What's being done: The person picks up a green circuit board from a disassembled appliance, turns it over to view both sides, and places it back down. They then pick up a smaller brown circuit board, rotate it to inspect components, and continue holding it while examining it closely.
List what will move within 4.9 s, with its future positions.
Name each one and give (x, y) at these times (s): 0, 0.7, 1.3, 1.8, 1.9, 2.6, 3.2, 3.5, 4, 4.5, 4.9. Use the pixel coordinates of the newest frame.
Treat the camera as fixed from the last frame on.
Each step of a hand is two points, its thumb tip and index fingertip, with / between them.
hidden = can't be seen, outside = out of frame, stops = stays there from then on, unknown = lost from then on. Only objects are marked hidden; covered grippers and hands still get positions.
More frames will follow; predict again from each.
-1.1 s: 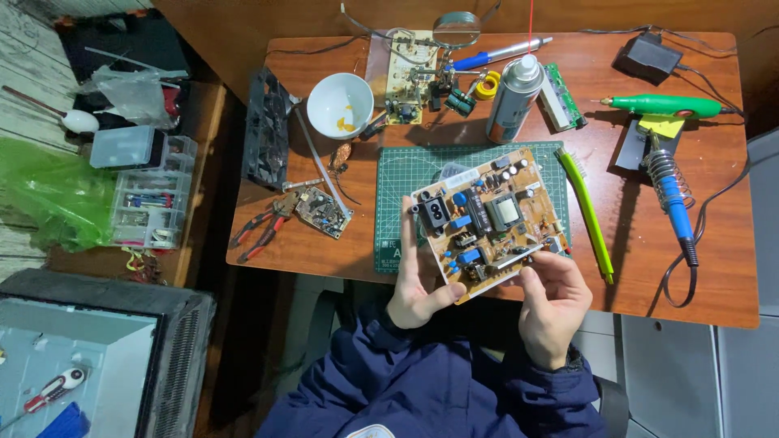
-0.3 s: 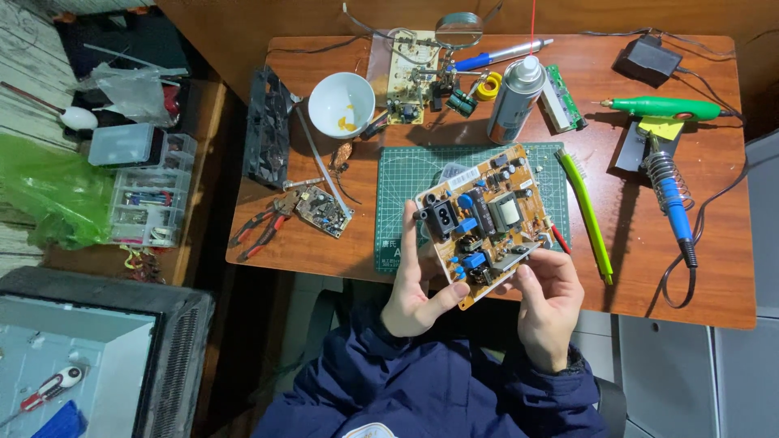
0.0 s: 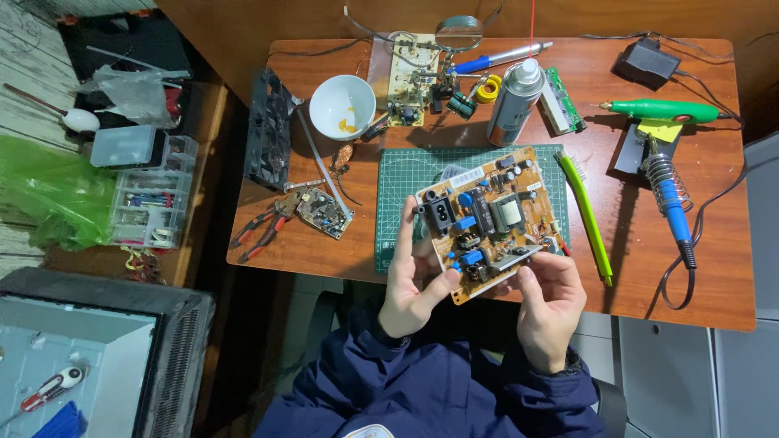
brown power supply circuit board: (487, 225) (494, 221) (494, 222) (488, 221) (486, 221) (468, 222) (463, 218) (464, 218) (463, 222) (459, 223) (456, 225)
left hand: (453, 270)/(409, 201) (444, 257)/(407, 205) (441, 259)/(406, 210) (434, 258)/(401, 209) (432, 257)/(399, 208) (417, 255)/(386, 207) (412, 250)/(382, 205) (411, 249)/(381, 206) (430, 257)/(383, 208) (426, 258)/(378, 208) (423, 258)/(376, 211)
right hand: (524, 268)/(533, 261) (522, 269)/(531, 268) (522, 274)/(533, 272) (517, 274)/(527, 271) (515, 274)/(525, 271) (500, 276)/(509, 268) (492, 269)/(498, 260) (491, 270)/(498, 258) (490, 272)/(497, 259) stops

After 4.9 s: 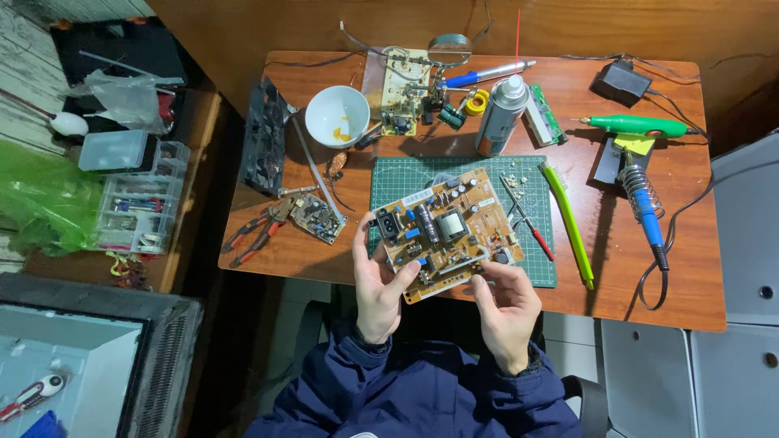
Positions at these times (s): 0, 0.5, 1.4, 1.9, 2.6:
brown power supply circuit board: (447, 230) (446, 237) (460, 243) (463, 248) (467, 250)
left hand: (416, 261)/(370, 216) (419, 268)/(366, 210) (441, 288)/(401, 226) (441, 289)/(404, 230) (447, 294)/(406, 227)
right hand: (475, 278)/(482, 265) (500, 264)/(521, 235) (480, 264)/(508, 214) (483, 269)/(513, 219) (490, 274)/(519, 224)

